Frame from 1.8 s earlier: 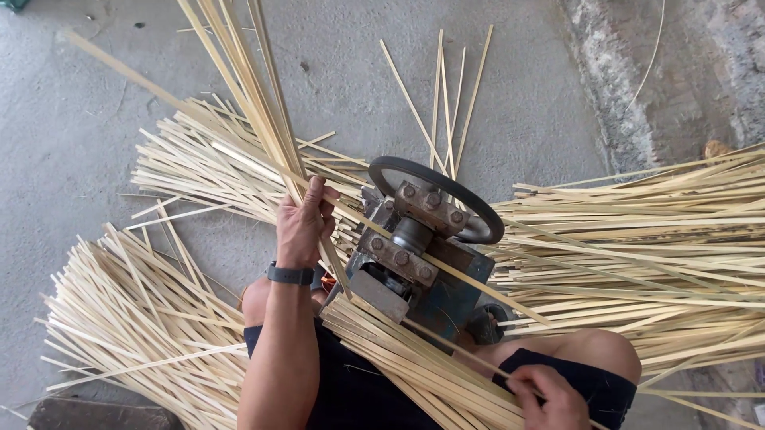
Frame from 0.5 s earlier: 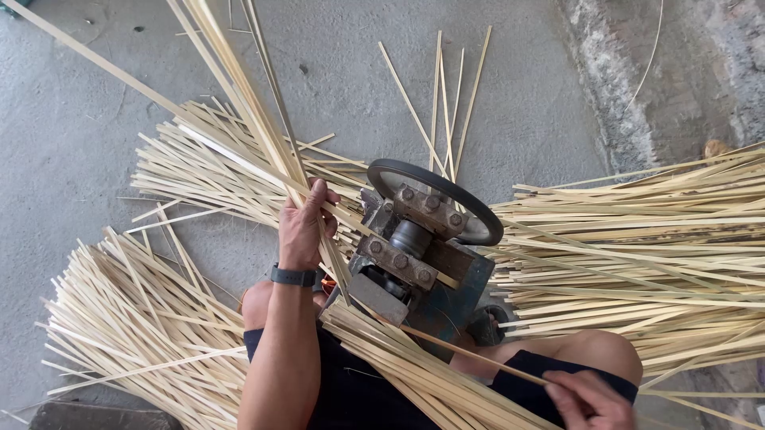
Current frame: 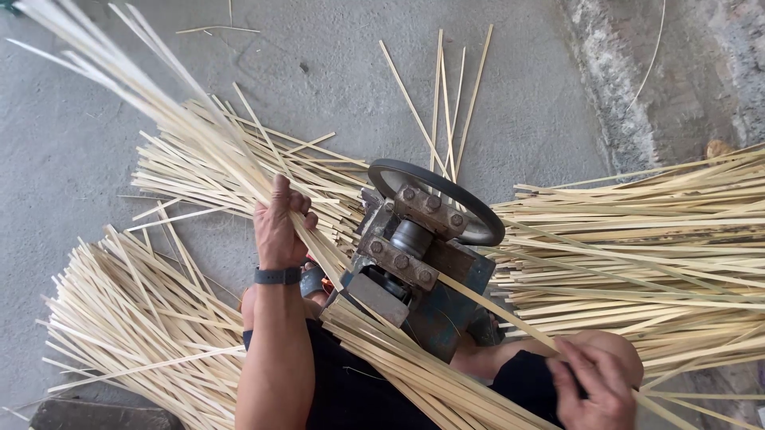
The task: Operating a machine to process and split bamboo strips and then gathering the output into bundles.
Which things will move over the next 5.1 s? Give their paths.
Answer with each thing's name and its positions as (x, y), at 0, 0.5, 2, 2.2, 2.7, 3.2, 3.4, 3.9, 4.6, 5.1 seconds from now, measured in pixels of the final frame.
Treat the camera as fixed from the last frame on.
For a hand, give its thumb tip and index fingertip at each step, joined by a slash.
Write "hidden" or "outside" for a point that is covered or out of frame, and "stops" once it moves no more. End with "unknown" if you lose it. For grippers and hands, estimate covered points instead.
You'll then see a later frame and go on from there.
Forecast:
bundle of split bamboo strips: (215, 149) (271, 132) (238, 131) (204, 144) (238, 136) (251, 134) (218, 143) (237, 138) (233, 139) (201, 147)
thin bamboo strip: (514, 320) (306, 192) hidden hidden hidden hidden hidden hidden hidden hidden
thin bamboo strip: hidden hidden (181, 134) (130, 124) hidden hidden hidden hidden hidden hidden
thin bamboo strip: hidden hidden (556, 368) (561, 342) (459, 287) (183, 122) (127, 128) hidden hidden hidden
thin bamboo strip: hidden hidden hidden hidden hidden (526, 372) (555, 376) (499, 313) (176, 130) hidden
thin bamboo strip: hidden hidden hidden hidden hidden (507, 389) (503, 383) (503, 383) (573, 355) (489, 308)
left hand: (274, 181)/(285, 188) (324, 186)/(329, 184) (297, 180)/(303, 182) (266, 181)/(282, 180) (301, 185)/(300, 180) (305, 183)/(311, 180) (275, 181)/(286, 178) (309, 189)/(300, 180) (292, 182)/(296, 179) (264, 179)/(268, 180)
right hand: (556, 360)/(566, 340) (494, 402)/(499, 388) (581, 384)/(583, 370) (603, 369)/(611, 362) (487, 388)/(491, 373) (550, 388)/(551, 372) (595, 389)/(595, 379) (523, 364)/(527, 347) (596, 374)/(604, 360) (530, 362)/(539, 342)

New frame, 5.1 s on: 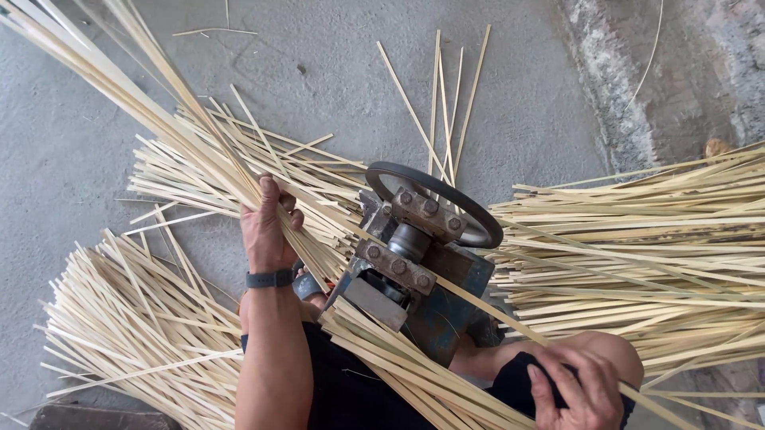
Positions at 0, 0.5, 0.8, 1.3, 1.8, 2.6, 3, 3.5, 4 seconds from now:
bundle of split bamboo strips: (203, 149) (242, 140) (225, 147) (249, 146) (264, 143) (217, 152) (268, 143) (246, 144) (224, 145)
thin bamboo strip: (490, 311) (212, 140) (129, 125) hidden hidden hidden hidden hidden hidden
thin bamboo strip: hidden (513, 380) (562, 377) (513, 321) (262, 166) hidden hidden hidden hidden
thin bamboo strip: hidden hidden hidden hidden hidden (551, 343) (477, 293) (186, 130) hidden
thin bamboo strip: hidden hidden hidden hidden hidden (515, 389) (514, 386) (576, 356) (490, 307)
left hand: (266, 181)/(269, 183) (302, 186)/(300, 178) (275, 182)/(283, 177) (316, 197)/(301, 180) (319, 189)/(318, 178) (281, 186)/(283, 186) (322, 193)/(315, 185) (301, 186)/(301, 180) (291, 187)/(286, 181)
right hand: (532, 365)/(540, 345) (524, 394)/(530, 390) (589, 387)/(595, 375) (555, 364)/(561, 342) (529, 394)/(530, 391) (587, 375)/(596, 360) (504, 381)/(509, 363) (600, 384)/(606, 369) (505, 372)/(512, 355)

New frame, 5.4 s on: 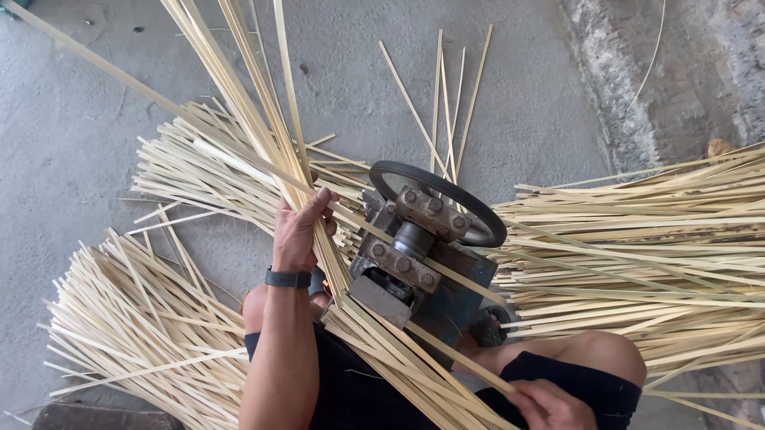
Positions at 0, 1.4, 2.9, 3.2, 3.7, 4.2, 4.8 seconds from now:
bundle of split bamboo strips: (273, 143) (261, 144) (225, 156) (254, 141) (268, 142) (224, 143) (268, 138)
thin bamboo strip: (496, 381) (219, 139) hidden hidden hidden hidden hidden
thin bamboo strip: hidden hidden (561, 343) (502, 313) (226, 144) hidden hidden
thin bamboo strip: hidden hidden hidden hidden (494, 381) (574, 365) (447, 284)
left hand: (323, 191)/(319, 183) (313, 188)/(310, 181) (278, 186)/(282, 188) (312, 192)/(296, 181) (316, 191)/(313, 184) (273, 182)/(280, 186) (320, 199)/(311, 184)
right hand: (509, 401)/(511, 390) (578, 391)/(579, 375) (601, 376)/(611, 363) (521, 366)/(528, 351) (506, 397)/(508, 384) (608, 385)/(612, 382) (484, 373)/(485, 354)

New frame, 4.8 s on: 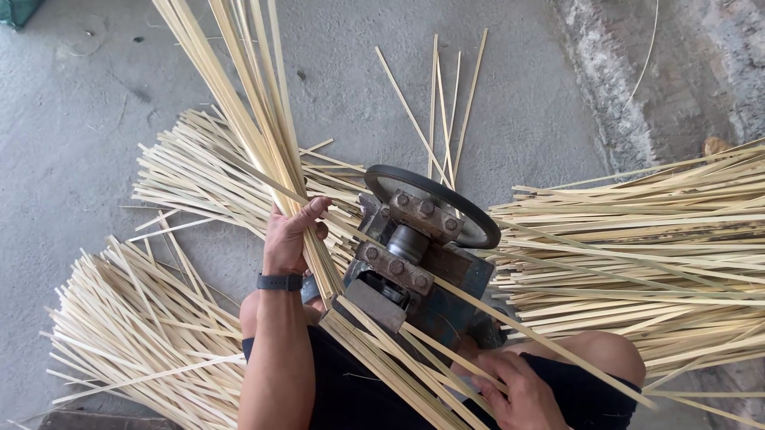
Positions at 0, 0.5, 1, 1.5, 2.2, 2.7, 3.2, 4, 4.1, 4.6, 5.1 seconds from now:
bundle of split bamboo strips: (269, 143) (250, 144) (220, 153) (273, 143) (241, 148) (272, 143) (221, 149) (271, 143) (269, 143) (228, 158) (276, 145)
thin bamboo strip: (448, 287) (179, 142) hidden hidden hidden hidden hidden hidden hidden hidden hidden
thin bamboo strip: (490, 380) (589, 368) (491, 309) (227, 150) hidden hidden hidden hidden hidden hidden hidden
thin bamboo strip: hidden hidden hidden (492, 380) (533, 334) (290, 189) hidden hidden hidden hidden hidden
thin bamboo strip: hidden hidden hidden hidden hidden (497, 384) (537, 342) (201, 126) (202, 127) hidden hidden
thin bamboo strip: hidden hidden hidden hidden hidden hidden hidden (493, 376) (512, 376) (534, 333) (367, 238)
left hand: (321, 203)/(311, 189) (299, 192)/(296, 187) (274, 191)/(272, 186) (316, 198)/(310, 190) (295, 195)/(286, 184) (316, 196)/(314, 188) (265, 189)/(268, 183) (313, 192)/(309, 184) (311, 191)/(309, 185) (282, 192)/(283, 190) (326, 202)/(321, 193)
right hand: (487, 376)/(487, 358) (602, 382)/(608, 373) (512, 352)/(516, 332) (508, 394)/(509, 385) (548, 358)/(549, 342) (523, 401)/(525, 389) (584, 368)/(589, 360) (507, 393)/(506, 377) (524, 388)/(524, 373) (571, 360)/(575, 339) (498, 396)/(501, 382)

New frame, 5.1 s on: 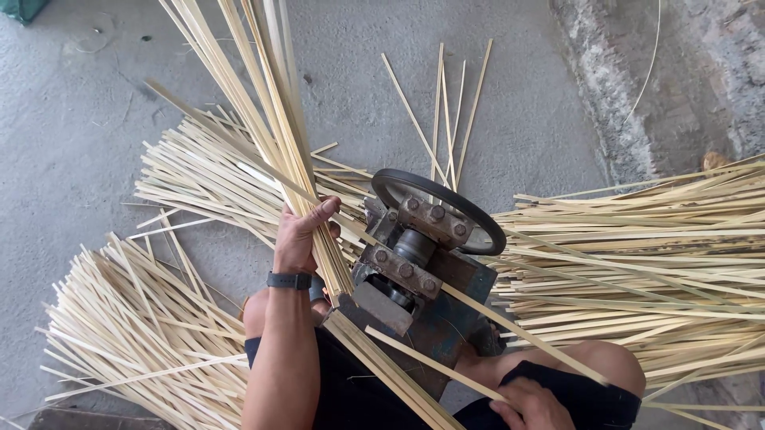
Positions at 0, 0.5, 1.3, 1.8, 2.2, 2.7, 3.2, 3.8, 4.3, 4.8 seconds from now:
bundle of split bamboo strips: (283, 146) (260, 146) (276, 146) (240, 156) (257, 152) (275, 148) (225, 158) (283, 149) (261, 147) (246, 159)
thin bamboo strip: (371, 240) (195, 128) hidden hidden hidden hidden hidden hidden hidden hidden
thin bamboo strip: (490, 393) (553, 353) (258, 167) hidden hidden hidden hidden hidden hidden hidden
thin bamboo strip: hidden hidden (443, 400) (574, 372) (501, 320) (243, 154) hidden hidden hidden hidden
thin bamboo strip: hidden hidden hidden hidden hidden (507, 393) (562, 357) (315, 197) (187, 123) hidden
thin bamboo strip: hidden hidden hidden hidden hidden hidden hidden (434, 400) (507, 385) (513, 385)
left hand: (332, 204)/(326, 194) (301, 194)/(298, 183) (327, 204)/(323, 193) (281, 193)/(285, 193) (307, 203)/(294, 184) (326, 203)/(329, 195) (284, 196)/(284, 191) (329, 206)/(329, 194) (303, 196)/(304, 185) (294, 199)/(288, 188)
right hand: (496, 400)/(499, 387) (575, 365)/(581, 360) (479, 424)/(481, 422) (608, 399)/(616, 390) (521, 374)/(532, 350) (538, 415)/(534, 399) (598, 386)/(598, 367) (480, 425)/(478, 411) (526, 403)/(528, 388) (622, 398)/(626, 379)

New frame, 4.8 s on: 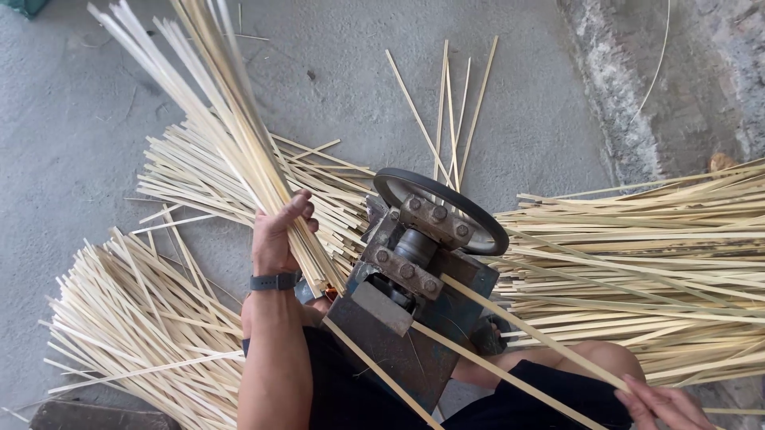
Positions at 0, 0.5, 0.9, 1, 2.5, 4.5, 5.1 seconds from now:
bundle of split bamboo strips: (245, 155) (278, 141) (278, 141) (272, 140) (210, 158) (83, 395) hidden
thin bamboo strip: (514, 381) (508, 376) (575, 377) (582, 368) hidden hidden hidden
thin bamboo strip: (574, 356) (460, 285) (201, 124) (196, 126) hidden hidden hidden
thin bamboo strip: (388, 380) (388, 380) (388, 380) (388, 380) (539, 380) hidden hidden
left hand: (294, 196)/(287, 184) (326, 202)/(318, 185) (323, 196)/(323, 187) (316, 195)/(315, 184) (271, 191)/(272, 186) (167, 402)/(138, 419) unknown
right hand: (623, 395)/(627, 375) (508, 381)/(514, 362) (599, 395)/(601, 383) (609, 387)/(611, 379) (608, 405)/(607, 392) unknown

